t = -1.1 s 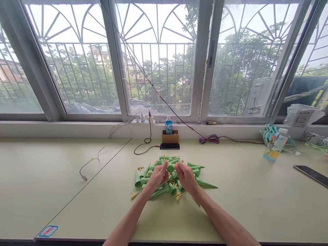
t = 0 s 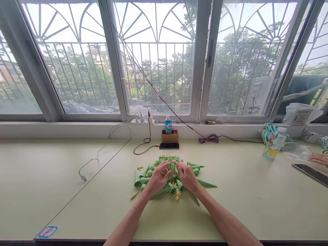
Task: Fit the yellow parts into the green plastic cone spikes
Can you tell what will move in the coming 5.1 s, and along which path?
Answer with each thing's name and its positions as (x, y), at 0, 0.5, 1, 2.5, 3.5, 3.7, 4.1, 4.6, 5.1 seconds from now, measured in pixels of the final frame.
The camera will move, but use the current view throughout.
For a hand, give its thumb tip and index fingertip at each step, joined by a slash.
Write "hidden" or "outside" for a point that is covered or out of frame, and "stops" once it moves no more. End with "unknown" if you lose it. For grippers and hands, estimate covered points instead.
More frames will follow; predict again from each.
green plastic cone spike: (173, 167) (174, 164) (172, 168) (169, 167) (172, 165) (173, 166) (174, 172) (172, 170) (173, 174)
left hand: (174, 171)/(176, 163) (171, 165)/(170, 169) (171, 164)/(172, 178) (167, 160)/(173, 176) (174, 171)/(176, 166) (174, 171)/(176, 166) (170, 163)/(172, 172) (171, 164)/(172, 177) (171, 167)/(169, 177)

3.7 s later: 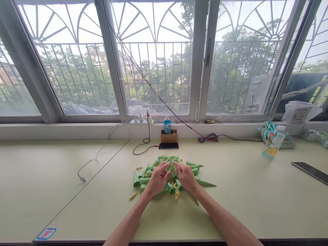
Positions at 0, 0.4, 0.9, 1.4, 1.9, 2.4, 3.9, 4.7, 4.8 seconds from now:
green plastic cone spike: (172, 166) (174, 172) (171, 170) (172, 174) (170, 167) (173, 173) (169, 175) stops
left hand: (173, 171)/(176, 165) (169, 163)/(171, 172) (170, 164)/(172, 177) (171, 166)/(168, 177) (173, 170)/(171, 167) (173, 166)/(172, 168) (171, 165)/(171, 163) stops
right hand: (176, 163)/(173, 171) (181, 160)/(181, 168) (176, 165)/(178, 173) (175, 165)/(178, 173) (176, 164)/(179, 174) (175, 161)/(178, 172) (171, 168)/(176, 176) stops

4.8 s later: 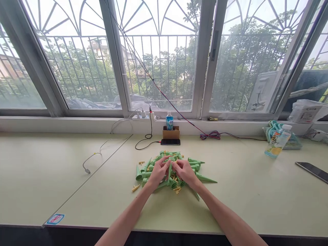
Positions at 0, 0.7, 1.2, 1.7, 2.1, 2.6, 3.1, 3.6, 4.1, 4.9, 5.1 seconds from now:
green plastic cone spike: (170, 169) (170, 169) (169, 167) (173, 163) (172, 162) (168, 162) stops
small yellow plastic valve: hidden hidden hidden hidden hidden (178, 191) (178, 191) (178, 191) (176, 190) (173, 169) (174, 168)
left hand: (172, 160)/(173, 157) (174, 161)/(179, 159) (172, 159)/(172, 154) (177, 167)/(176, 161) (175, 165)/(173, 169) (171, 161)/(168, 168) stops
right hand: (172, 161)/(176, 170) (175, 159)/(177, 170) (175, 159)/(178, 169) (180, 155)/(181, 167) (178, 156)/(182, 168) (174, 163)/(179, 171) (176, 179)/(179, 182) (179, 191)/(179, 193) (182, 194)/(179, 197) (176, 172)/(176, 174) (175, 170)/(176, 172)

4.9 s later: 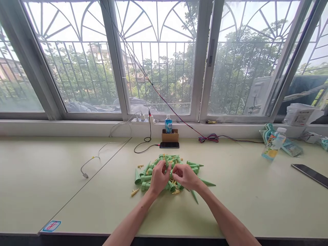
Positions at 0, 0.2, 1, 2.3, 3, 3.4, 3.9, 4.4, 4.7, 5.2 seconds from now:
small yellow plastic valve: (172, 172) (173, 171) (177, 165) (175, 164) stops
right hand: (175, 176)/(176, 178) (175, 173)/(176, 176) (178, 164)/(178, 166) (178, 162)/(176, 163) (177, 163)/(175, 167) stops

